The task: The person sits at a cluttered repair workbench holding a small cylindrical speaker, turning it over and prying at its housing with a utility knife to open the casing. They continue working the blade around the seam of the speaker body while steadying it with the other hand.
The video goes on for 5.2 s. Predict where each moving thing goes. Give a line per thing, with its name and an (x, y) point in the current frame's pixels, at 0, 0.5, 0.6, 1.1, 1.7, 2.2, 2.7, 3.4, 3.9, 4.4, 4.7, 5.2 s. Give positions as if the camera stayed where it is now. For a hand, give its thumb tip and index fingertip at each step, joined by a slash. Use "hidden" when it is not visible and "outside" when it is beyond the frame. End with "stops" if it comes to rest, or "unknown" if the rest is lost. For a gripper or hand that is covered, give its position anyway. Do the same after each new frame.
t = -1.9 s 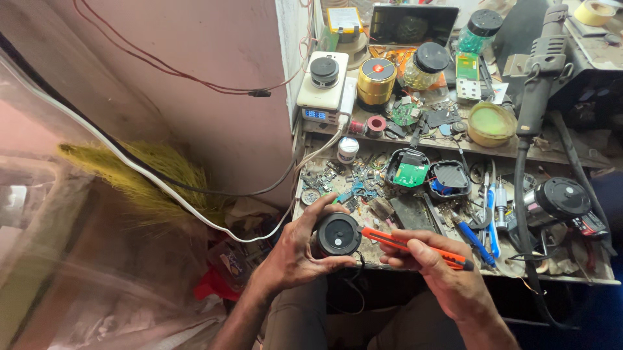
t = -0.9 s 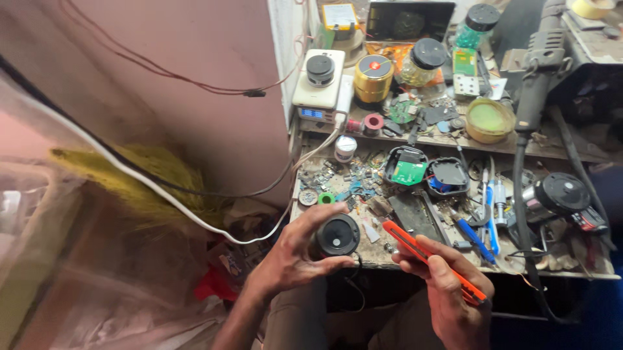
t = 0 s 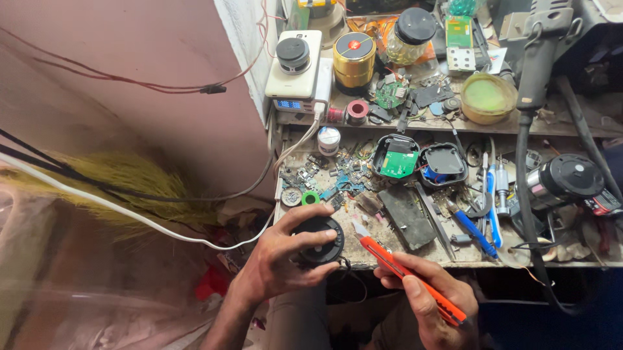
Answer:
small black cylindrical speaker: (319, 241) (319, 239) (319, 238) (315, 239) (332, 252) (337, 272) (328, 266) (331, 264) (327, 260) (333, 259) (336, 262) (330, 260)
orange utility knife: (411, 278) (407, 276) (407, 277) (414, 263) (466, 300) (356, 255) (350, 255) (353, 252) (354, 248) (354, 255) stops
left hand: (332, 268)/(333, 234) (331, 270)/(330, 235) (331, 270)/(330, 234) (333, 270)/(330, 231) (335, 264)/(342, 254) (333, 267)/(349, 251) (325, 251)/(333, 240) (332, 251)/(336, 242) (343, 259)/(320, 240) (328, 264)/(322, 258) (335, 267)/(326, 256) (329, 266)/(322, 259)
right hand: (413, 280)/(399, 256) (402, 273)/(394, 253) (405, 274)/(395, 255) (417, 259)/(399, 246) (482, 264)/(457, 273) (315, 277)/(355, 211) (310, 277)/(331, 223) (312, 278)/(331, 224) (330, 260)/(339, 222) (317, 271)/(337, 229) stops

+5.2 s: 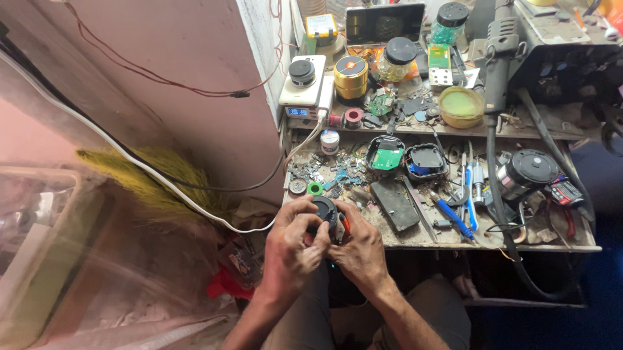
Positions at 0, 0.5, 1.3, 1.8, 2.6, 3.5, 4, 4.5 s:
small black cylindrical speaker: (323, 216) (318, 216) (311, 215) (309, 211) (304, 200) (315, 210) (306, 209) (304, 209)
orange utility knife: (347, 226) (347, 225) (378, 232) (436, 243) (402, 184) (400, 186) (400, 186) hidden
blue-handled blade tool: (454, 218) (454, 218) (454, 218) hidden hidden (474, 211) (353, 206) (335, 209)
left hand: (324, 227)/(319, 222) (314, 218)/(310, 213) (329, 242)/(298, 190) (337, 238)/(298, 195) outside/(325, 289) (337, 235)/(319, 187) (333, 234)/(305, 185) (331, 233)/(304, 184)
right hand: (317, 233)/(333, 202) (314, 236)/(332, 199) (346, 236)/(351, 200) (422, 228)/(421, 192) (401, 188)/(404, 170) (464, 214)/(475, 202) (353, 213)/(348, 199) (336, 216)/(331, 204)

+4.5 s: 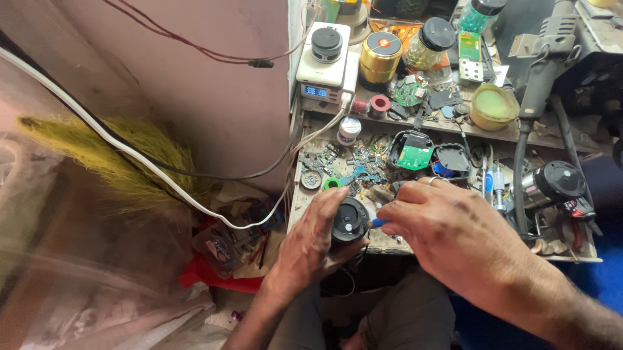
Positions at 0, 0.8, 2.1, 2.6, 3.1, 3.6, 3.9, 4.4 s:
left hand: (364, 244)/(344, 188) (364, 245)/(340, 185) (364, 249)/(321, 178) stops
right hand: (391, 234)/(385, 219) (381, 243)/(385, 214) (387, 237)/(391, 225) (381, 238)/(380, 234) (381, 236)/(400, 226) (379, 238)/(372, 223) (382, 239)/(380, 217) (393, 237)/(377, 221)

